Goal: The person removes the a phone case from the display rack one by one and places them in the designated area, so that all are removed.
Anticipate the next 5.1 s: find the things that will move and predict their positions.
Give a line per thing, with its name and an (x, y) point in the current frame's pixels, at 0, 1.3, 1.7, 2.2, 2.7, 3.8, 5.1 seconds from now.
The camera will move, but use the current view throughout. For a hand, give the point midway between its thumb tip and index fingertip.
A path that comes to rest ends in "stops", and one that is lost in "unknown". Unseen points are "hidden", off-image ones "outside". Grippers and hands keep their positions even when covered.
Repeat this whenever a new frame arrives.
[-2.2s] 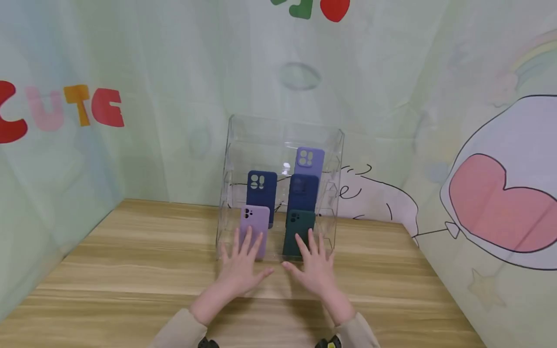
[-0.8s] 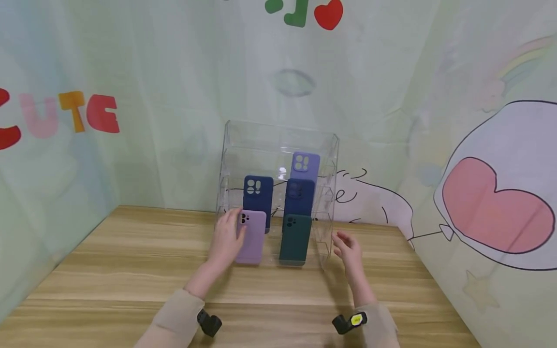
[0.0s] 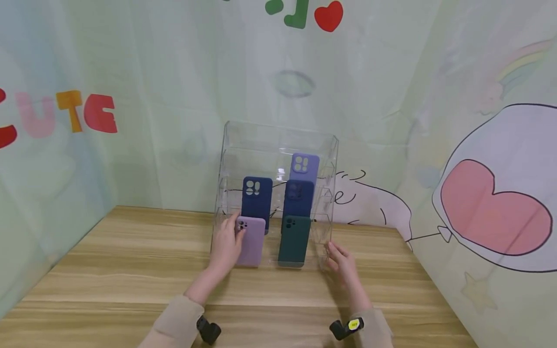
pinkish lilac phone case: (250, 242) (277, 242) (301, 268) (317, 289) (323, 300) (324, 304) (325, 305)
left hand: (232, 219) (258, 234) (282, 257) (299, 275) (307, 286) (304, 293) (288, 244)

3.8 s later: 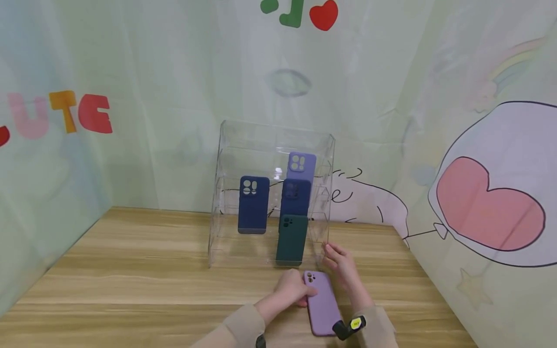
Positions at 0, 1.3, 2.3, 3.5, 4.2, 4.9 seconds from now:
dark green phone case: (292, 239) (292, 239) (292, 239) (292, 241) (290, 239) (290, 275)
left hand: (302, 291) (285, 243) (278, 219) (277, 227) (272, 223) (272, 254)

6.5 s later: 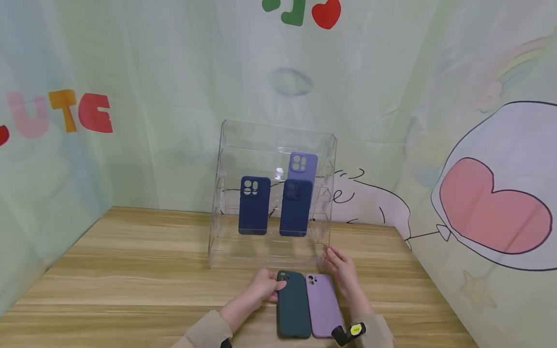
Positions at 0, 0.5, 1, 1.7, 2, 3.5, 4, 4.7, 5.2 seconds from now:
left hand: (276, 281) (277, 282) (276, 286) (274, 287) (271, 271) (237, 178) (237, 181) (237, 186) (232, 183)

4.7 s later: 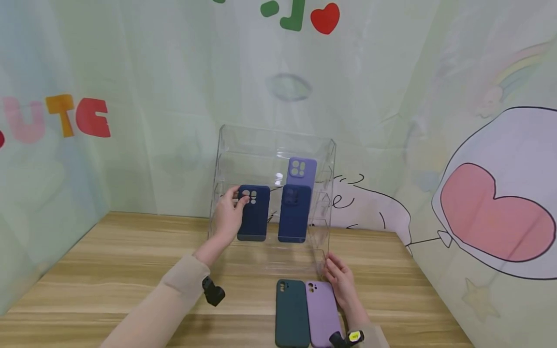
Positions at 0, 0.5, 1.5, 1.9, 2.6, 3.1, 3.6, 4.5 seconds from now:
navy blue phone case: (253, 213) (251, 206) (256, 255) (256, 274) (259, 304) (257, 310) (258, 313) (258, 316)
left hand: (235, 191) (230, 188) (238, 227) (239, 245) (245, 275) (244, 282) (246, 285) (241, 281)

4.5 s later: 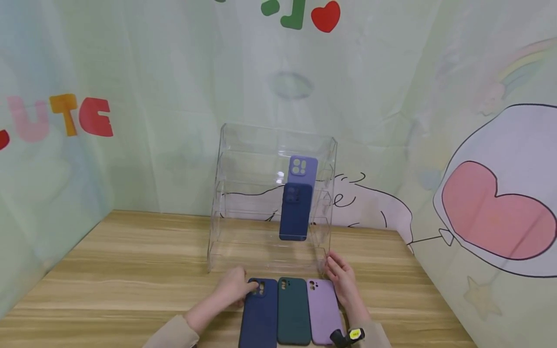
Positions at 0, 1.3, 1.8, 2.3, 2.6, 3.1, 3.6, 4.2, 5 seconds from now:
navy blue phone case: (296, 212) (296, 212) (296, 212) (296, 212) (295, 212) (296, 215) (296, 215) (291, 209) (268, 209)
left hand: (242, 279) (267, 214) (271, 195) (276, 191) (277, 193) (280, 200) (279, 202) (274, 198) (250, 197)

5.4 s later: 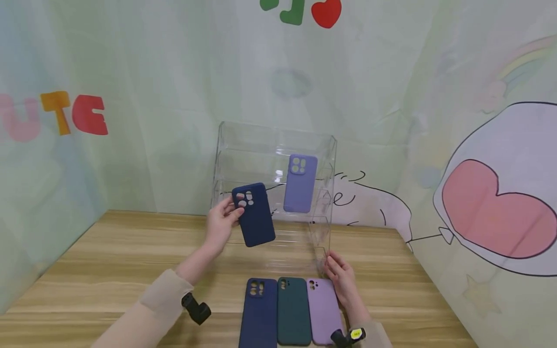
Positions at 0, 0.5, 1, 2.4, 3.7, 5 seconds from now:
navy blue phone case: (254, 215) (246, 234) (233, 264) (223, 312) stops
left hand: (234, 202) (224, 218) (216, 243) (213, 292) (209, 279) (250, 191)

